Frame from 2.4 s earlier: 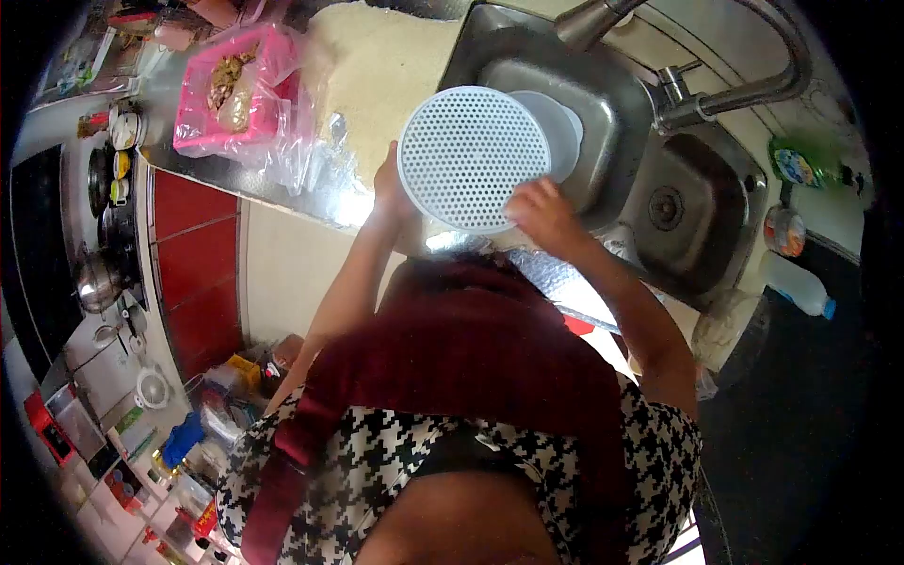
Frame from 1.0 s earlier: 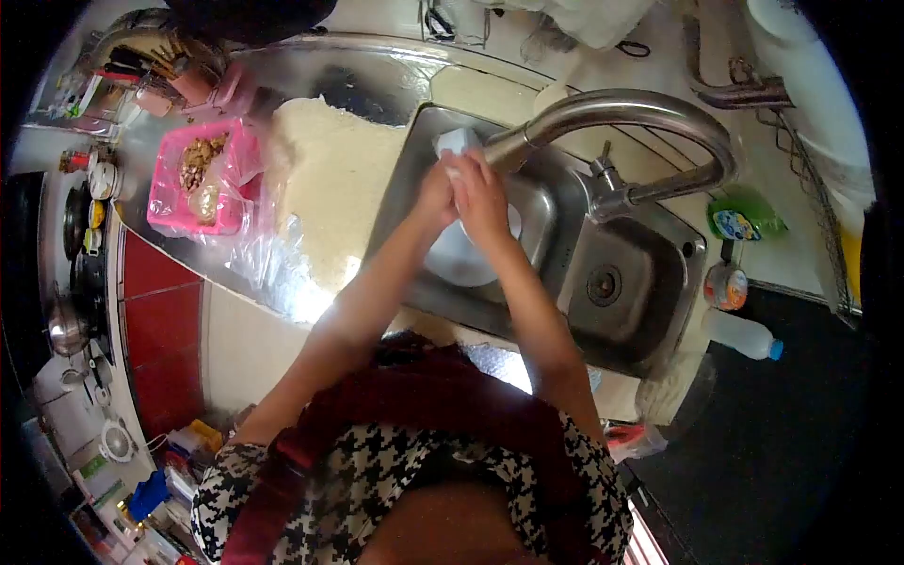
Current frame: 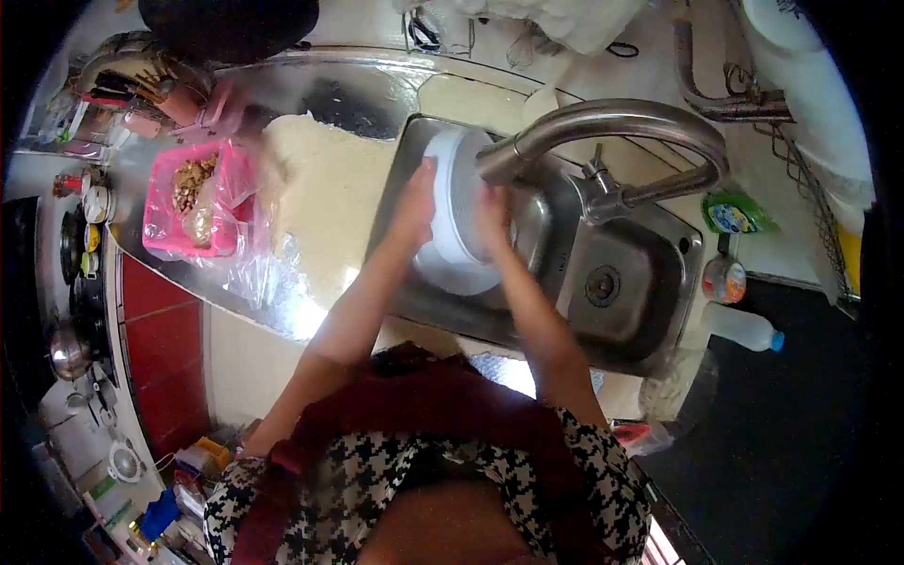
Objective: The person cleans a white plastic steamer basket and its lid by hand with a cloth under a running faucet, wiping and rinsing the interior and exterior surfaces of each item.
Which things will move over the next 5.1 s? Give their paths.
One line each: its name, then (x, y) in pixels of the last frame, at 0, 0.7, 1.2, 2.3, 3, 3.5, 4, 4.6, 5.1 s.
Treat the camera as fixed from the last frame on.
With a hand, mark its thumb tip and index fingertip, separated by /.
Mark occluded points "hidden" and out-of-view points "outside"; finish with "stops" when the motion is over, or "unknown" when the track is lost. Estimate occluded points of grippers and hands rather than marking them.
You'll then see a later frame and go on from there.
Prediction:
white perforated steamer basket: (459, 195) (435, 178) (446, 195) (462, 231) (465, 229) (456, 212) (463, 210) (470, 209) (469, 202)
small white dishcloth: hidden (481, 192) (498, 213) (465, 163) (517, 203) (505, 233) (525, 218) (527, 183) (421, 165)
left hand: (423, 160)/(440, 165) (382, 167)/(406, 161) (387, 175)/(420, 161) (457, 174)/(468, 186) (445, 194)/(453, 194) (398, 177)/(420, 176) (388, 199)/(422, 196) (401, 185)/(424, 185) (395, 184)/(422, 181)
right hand: (478, 181)/(495, 163) (472, 210)/(480, 196) (495, 227)/(509, 206) (466, 171)/(476, 162) (513, 167)/(499, 171) (513, 223)/(499, 222) (525, 202)/(540, 190) (527, 187)/(543, 165) (428, 183)/(425, 158)

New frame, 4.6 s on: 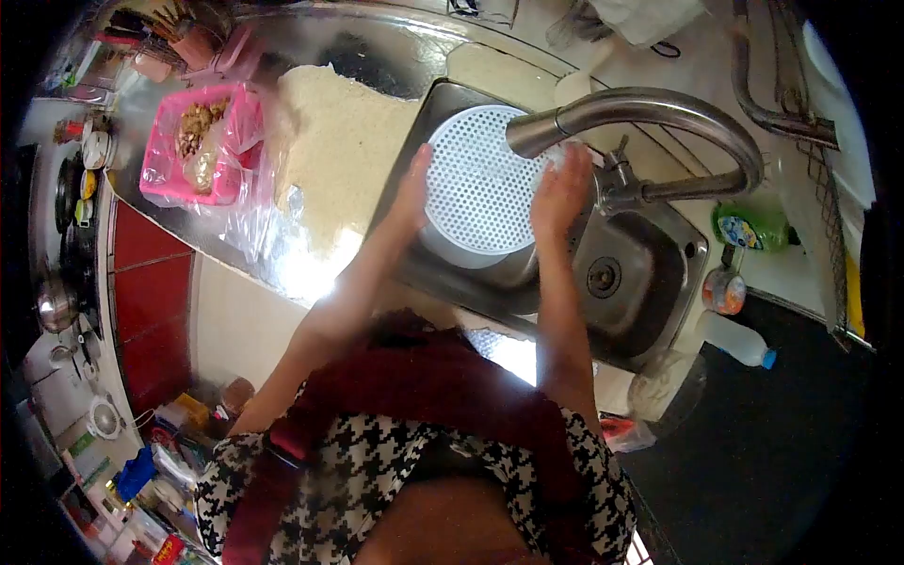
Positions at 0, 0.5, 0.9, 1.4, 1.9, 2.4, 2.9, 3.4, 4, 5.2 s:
white perforated steamer basket: (490, 179) (489, 173) (488, 157) (494, 186) (502, 197) (502, 186) (493, 215) (471, 190) (459, 141) (466, 141)
small white dishcloth: (552, 161) (448, 127) (444, 166) (471, 179) (496, 191) (517, 202) (458, 160) (531, 164) (479, 200) (454, 210)
left hand: (422, 146)/(444, 150) (415, 144)/(443, 145) (411, 145)/(435, 140) (411, 160)/(449, 161) (433, 174)/(452, 189) (457, 196)/(454, 165) (448, 194)/(455, 162) (425, 179)/(424, 141) (405, 163)/(385, 135) (411, 169)/(412, 159)
right hand: (551, 166)/(571, 146) (452, 147)/(453, 121) (438, 206)/(437, 185) (582, 191)/(575, 181) (524, 197)/(525, 184) (534, 187)/(523, 176) (471, 166)/(463, 150) (516, 160)/(538, 162) (482, 183)/(482, 185) (468, 196)/(462, 195)

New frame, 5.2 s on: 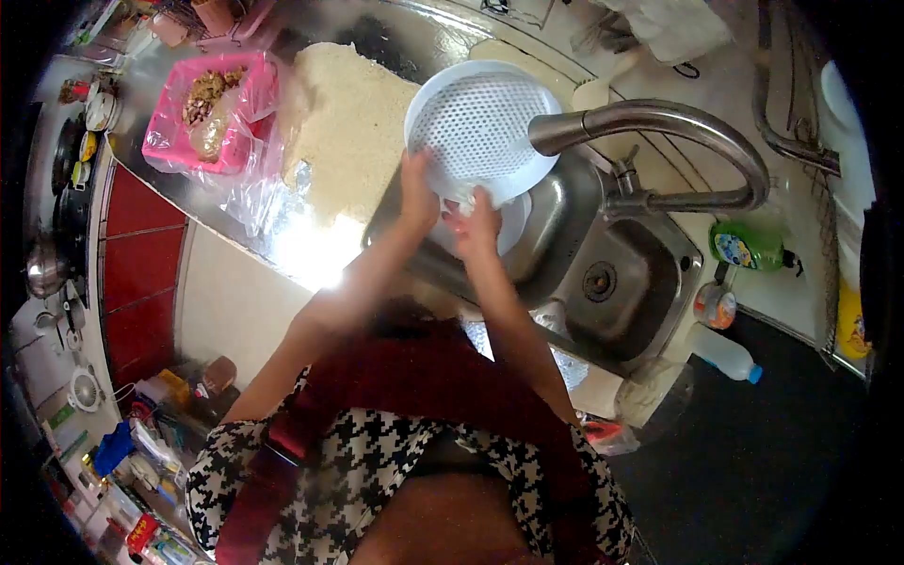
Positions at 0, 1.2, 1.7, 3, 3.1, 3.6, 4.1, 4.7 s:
white perforated steamer basket: (483, 134) (468, 125) (357, 105) (339, 154) stops
white plastic lid with tabs: (501, 223) (501, 223) (501, 223) (494, 176) (479, 175) (496, 161) (488, 151) (505, 139)
small white dishcloth: (465, 201) (501, 173) (512, 178) hidden hidden (505, 167) (501, 127) (561, 173)
left hand: (427, 155)/(428, 146) (414, 147)/(402, 130) (329, 164)/(341, 161) (502, 184)/(491, 171) (529, 163)/(517, 157) (479, 157)/(485, 156) (468, 133)/(478, 141) (437, 144)/(456, 143)
right hand: (480, 188)/(473, 186) (499, 172)/(511, 160) (510, 172)/(512, 170) (532, 183)/(547, 174) (520, 187)/(535, 175) (502, 171)/(517, 158) (479, 143)/(498, 121) (550, 186)/(560, 168)

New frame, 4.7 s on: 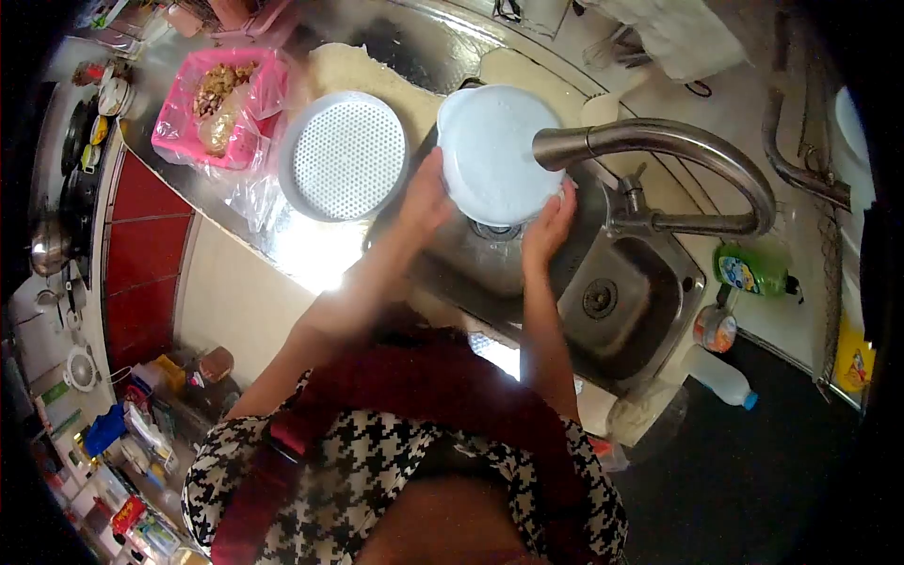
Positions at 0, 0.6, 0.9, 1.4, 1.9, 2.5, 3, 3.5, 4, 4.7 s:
white plastic lid with tabs: (501, 155) (493, 185) (504, 166) (503, 196) (497, 201) (527, 198) (528, 217) (513, 212) (514, 214) (511, 187)
small white dishcloth: (565, 188) (522, 185) (494, 184) hidden hidden (533, 169) (475, 175) (480, 152) (531, 133) (555, 230)
left hand: (441, 153)/(461, 152) (444, 160)/(461, 162) (439, 160)/(463, 159) (435, 178)/(454, 183) (461, 138)/(489, 167) (466, 169)/(485, 169) (449, 151)/(494, 177) (485, 196)/(489, 163) (482, 194)/(488, 168) (460, 176)/(462, 159)
right hand: (554, 200)/(565, 182) (520, 144)/(532, 131) (459, 211)/(484, 184) (580, 181)/(580, 179) (537, 221)/(548, 219) (514, 172)/(542, 144) (472, 180)/(469, 160) (485, 159)/(483, 146) (534, 133)/(550, 131) (567, 214)/(562, 220)

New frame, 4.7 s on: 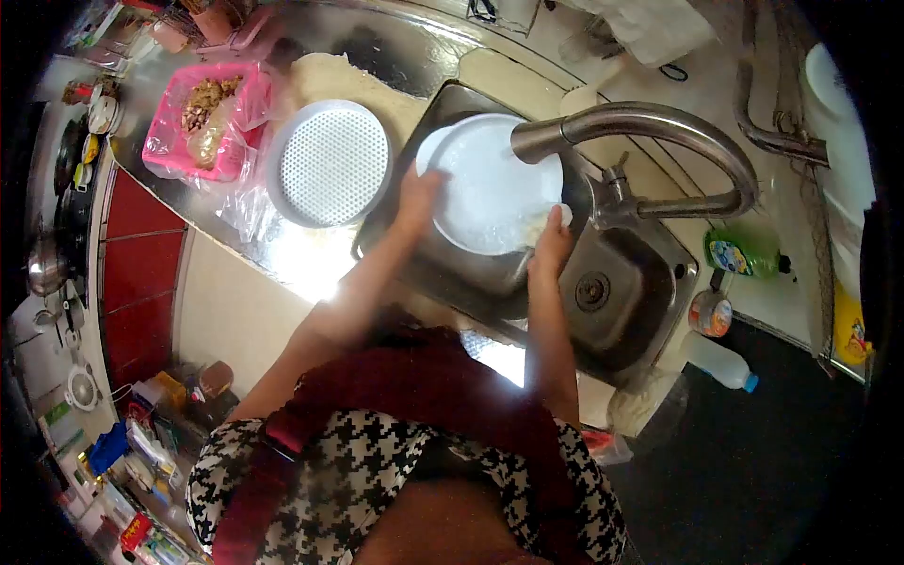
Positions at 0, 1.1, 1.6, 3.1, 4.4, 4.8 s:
white plastic lid with tabs: (494, 184) (490, 162) (473, 160) (464, 174) (487, 154) (469, 158)
small white dishcloth: (541, 225) (530, 218) (469, 232) (457, 207) (485, 168) (567, 150)
left hand: (442, 175)/(444, 159) (443, 168)/(451, 175) (437, 192)/(447, 197) (420, 206)/(428, 203) (449, 177)/(458, 178) (436, 187)/(434, 181)
right hand: (552, 208)/(548, 215) (534, 201)/(532, 201) (478, 223)/(482, 219) (455, 188)/(464, 189) (515, 147)/(500, 136) (561, 154)/(574, 141)

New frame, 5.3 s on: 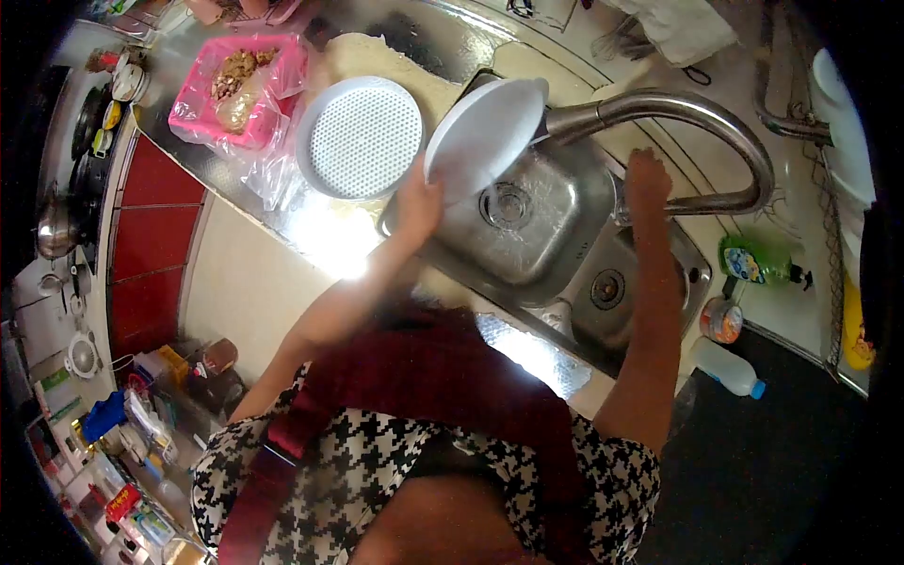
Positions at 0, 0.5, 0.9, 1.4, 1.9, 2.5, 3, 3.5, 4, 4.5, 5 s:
white perforated steamer basket: (362, 138) (383, 159) (461, 167) (509, 174) (500, 177) (502, 176) (501, 186) (505, 185) (513, 175) (492, 152) (452, 144)
white plastic lid with tabs: (484, 137) (345, 73) (284, 115) (484, 250) (441, 225) (445, 216) (438, 220) (452, 230) (473, 232) (462, 96) (452, 94)
small white dishcloth: (517, 168) (436, 200) (509, 231) (552, 250) (609, 177) (559, 244) (557, 255) (552, 254) (565, 245) (522, 220) (489, 180)
left hand: (433, 178)/(432, 156) (316, 153)/(305, 133) (241, 179)/(240, 164) (429, 179)/(466, 182) (420, 154)/(456, 150) (427, 154)/(458, 159) (428, 150)/(463, 159) (466, 169)/(471, 166) (467, 173)/(476, 164) (446, 148)/(432, 102) (384, 155)/(389, 92)
right hand: (637, 162)/(638, 162) (417, 160)/(441, 167) (513, 202)/(515, 200) (564, 216)/(569, 217) (634, 147)/(659, 168) (549, 209)/(564, 194) (550, 209)/(549, 202) (552, 218)/(555, 204) (563, 211)/(574, 186) (522, 187)/(519, 183) (480, 153)/(486, 141)

